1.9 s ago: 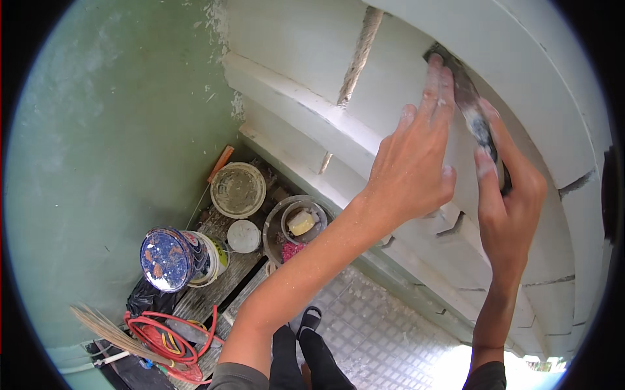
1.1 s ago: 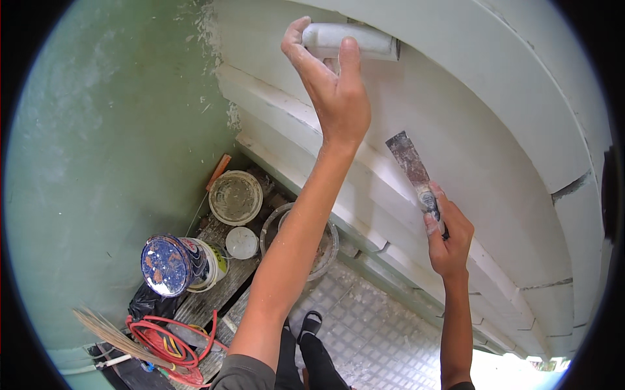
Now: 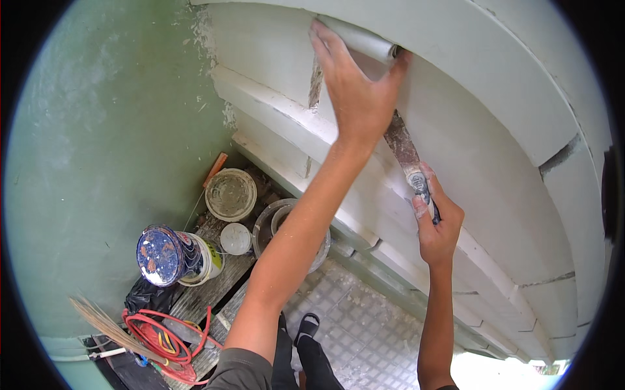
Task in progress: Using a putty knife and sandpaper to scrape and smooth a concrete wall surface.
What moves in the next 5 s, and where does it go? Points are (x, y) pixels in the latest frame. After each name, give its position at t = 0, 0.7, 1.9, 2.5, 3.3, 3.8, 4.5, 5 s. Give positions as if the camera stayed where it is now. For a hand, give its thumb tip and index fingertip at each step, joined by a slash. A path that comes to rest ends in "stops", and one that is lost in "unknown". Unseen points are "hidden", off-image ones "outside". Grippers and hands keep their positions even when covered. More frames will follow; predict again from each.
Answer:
metal putty knife with black handle: (411, 169) (420, 169) (487, 138) (484, 134) (484, 135) (469, 124) (460, 107) (472, 120)
rolled white sandpaper: (357, 39) (380, 42) (439, 172) (443, 170) (442, 179) (430, 169) (430, 159) (435, 173)
left hand: (420, 70)/(319, 25) (450, 76)/(350, 33) (430, 188)/(445, 97) (439, 188)/(440, 89) (435, 194)/(438, 94) (426, 191)/(429, 88) (429, 184)/(419, 81) (430, 189)/(424, 85)
right hand: (417, 201)/(423, 170) (421, 196)/(427, 165) (502, 174)/(501, 129) (501, 171)/(500, 124) (498, 173)/(496, 127) (488, 165)/(484, 121) (484, 151)/(479, 106) (487, 156)/(483, 112)

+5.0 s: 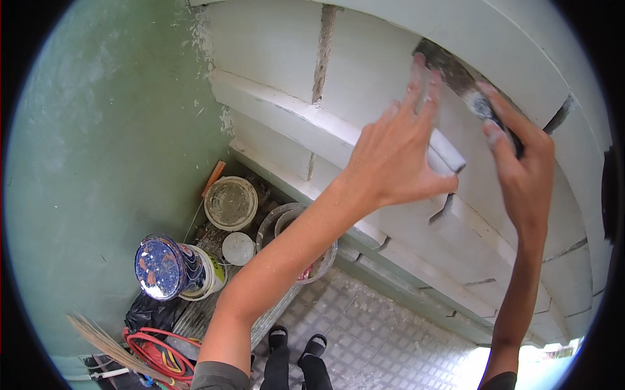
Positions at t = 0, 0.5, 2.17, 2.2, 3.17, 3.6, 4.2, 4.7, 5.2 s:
metal putty knife with black handle: (472, 96) (462, 95) (472, 108) (459, 98) (440, 81) (479, 115) (448, 85) (454, 94) (457, 94)
rolled white sandpaper: (442, 153) (434, 156) (420, 162) (415, 160) (411, 140) (435, 158) (415, 128) (432, 136) (432, 131)
left hand: (438, 170)/(422, 70) (434, 173)/(417, 75) (415, 176)/(401, 79) (412, 175)/(399, 79) (413, 162)/(392, 61) (428, 175)/(421, 72) (414, 144)/(396, 52) (431, 156)/(408, 57) (427, 153)/(408, 56)
right hand: (490, 127)/(480, 87) (476, 119)/(468, 81) (477, 128)/(472, 89) (472, 120)/(466, 82) (462, 110)/(455, 74) (496, 152)/(488, 107) (466, 115)/(461, 77) (474, 124)/(466, 85) (477, 129)/(469, 89)

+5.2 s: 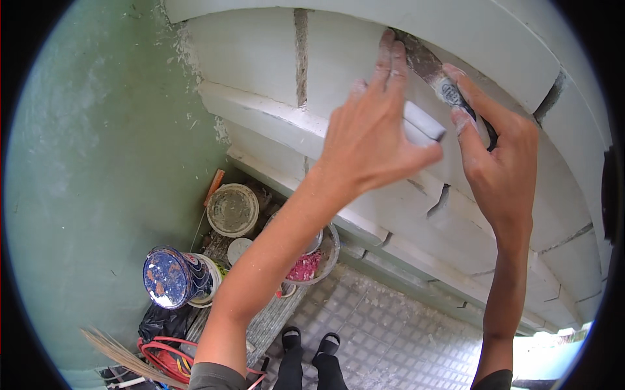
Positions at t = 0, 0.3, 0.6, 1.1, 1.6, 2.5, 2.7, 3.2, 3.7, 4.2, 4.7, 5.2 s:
metal putty knife with black handle: (441, 84) (446, 95) (471, 110) (471, 105) (483, 119) (486, 120) (462, 91) (481, 112) (493, 120) (466, 96) (453, 184) (371, 350)
rolled white sandpaper: (421, 125) (427, 139) (449, 160) (457, 154) (468, 166) (471, 168) (451, 139) (456, 156) (471, 170) (450, 147) (316, 66) (354, 35)
left hand: (418, 148)/(389, 50) (424, 149)/(388, 56) (447, 176)/(423, 75) (447, 167)/(424, 75) (461, 166)/(429, 77) (471, 176)/(439, 84) (465, 162)/(430, 73) (456, 177)/(442, 83) (468, 189)/(453, 89) (454, 176)/(427, 79) (367, 79)/(296, 50) (408, 51)/(314, 21)
right hand: (466, 120)/(454, 77) (453, 116)/(440, 74) (484, 145)/(478, 100) (487, 139)/(478, 95) (495, 143)/(488, 104) (499, 147)/(494, 105) (492, 138)/(483, 98) (496, 143)/(489, 102) (508, 154)/(502, 111) (494, 147)/(486, 105) (462, 220)/(463, 190) (376, 365)/(379, 353)

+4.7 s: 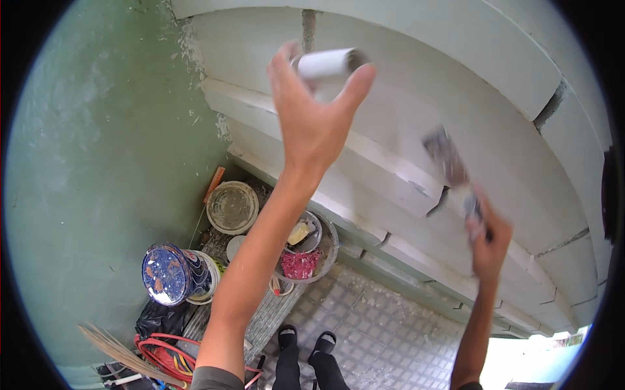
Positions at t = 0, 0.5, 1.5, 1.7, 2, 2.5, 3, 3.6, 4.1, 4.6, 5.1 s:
metal putty knife with black handle: (460, 186) (371, 349) (373, 365) (378, 366) (379, 367) (382, 370) (383, 373) (377, 370) (388, 375) (484, 283) (543, 169)
rolled white sandpaper: (328, 63) (367, 34) (475, 88) (390, 40) (424, 55) (507, 123) (517, 132) (522, 153) (420, 268) (342, 302) (521, 200)
left hand: (380, 79)/(308, 47) (420, 53)/(327, 18) (480, 95)/(411, 38) (463, 81)/(393, 27) (485, 94)/(408, 43) (511, 136)/(453, 76) (497, 113)/(431, 61) (506, 160)/(494, 98) (429, 277)/(419, 245) (320, 281)/(352, 295) (498, 188)/(526, 130)
right hand: (467, 223)/(469, 193) (375, 365)/(379, 353) (377, 375)/(378, 368) (379, 378)/(380, 371) (380, 377)/(382, 370) (384, 381)/(387, 371) (384, 384)/(388, 374) (380, 382)/(383, 373) (387, 386)/(396, 373) (481, 318)/(493, 283) (555, 209)/(553, 164)

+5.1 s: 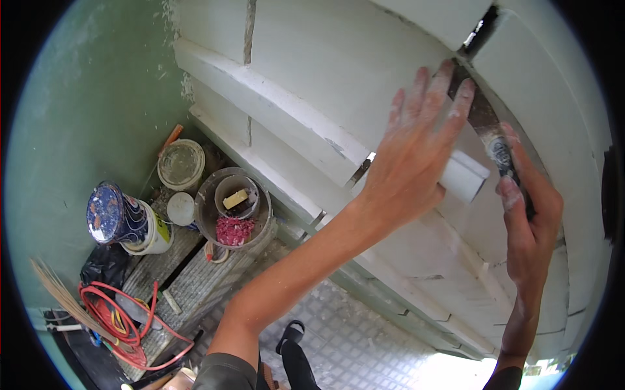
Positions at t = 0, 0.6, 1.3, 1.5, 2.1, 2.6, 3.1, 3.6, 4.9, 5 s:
metal putty knife with black handle: (492, 138) (470, 105) (475, 115) (455, 89) (454, 104) (434, 79) (443, 71) (445, 93) (478, 125) (460, 100)
rolled white sandpaper: (461, 175) (448, 143) (451, 155) (435, 126) (429, 142) (413, 114) (419, 109) (420, 133) (452, 164) (432, 133)
left hand: (434, 162)/(465, 86) (422, 142)/(432, 58) (423, 143)/(433, 68) (410, 132)/(420, 55) (397, 125)/(412, 56) (387, 117)/(402, 51) (389, 109)/(405, 45) (381, 118)/(400, 64) (419, 153)/(445, 76) (404, 134)/(426, 58)
right hand: (509, 191)/(507, 134) (500, 159)/(489, 110) (496, 156)/(486, 109) (485, 142)/(471, 92) (470, 135)/(459, 85) (465, 124)/(452, 76) (469, 117)/(456, 74) (458, 120)/(447, 72) (490, 166)/(485, 116) (478, 144)/(469, 93)

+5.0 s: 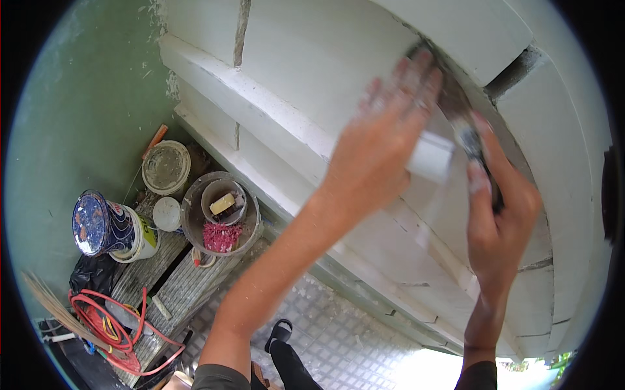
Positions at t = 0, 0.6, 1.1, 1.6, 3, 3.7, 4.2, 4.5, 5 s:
metal putty knife with black handle: (463, 127) (421, 92) (498, 183) (497, 189) (439, 98) (364, 317) (356, 337) (357, 340) (357, 345)
rolled white sandpaper: (429, 155) (394, 126) (467, 214) (464, 223) (416, 141) (337, 32) (448, 122) (379, 44) (458, 113)
left hand: (398, 152)/(431, 77) (367, 125)/(397, 53) (434, 193)/(480, 129) (432, 200)/(478, 137) (377, 135)/(414, 61) (368, 38)/(342, 31) (450, 109)/(426, 111) (387, 30)/(377, 45) (447, 87)/(431, 101)
right hand: (476, 172)/(473, 120) (448, 147)/(442, 93) (501, 219)/(511, 175) (500, 227)/(508, 182) (458, 139)/(452, 91) (370, 339)/(375, 318) (363, 355)/(361, 346) (364, 357)/(363, 346) (362, 362)/(362, 349)

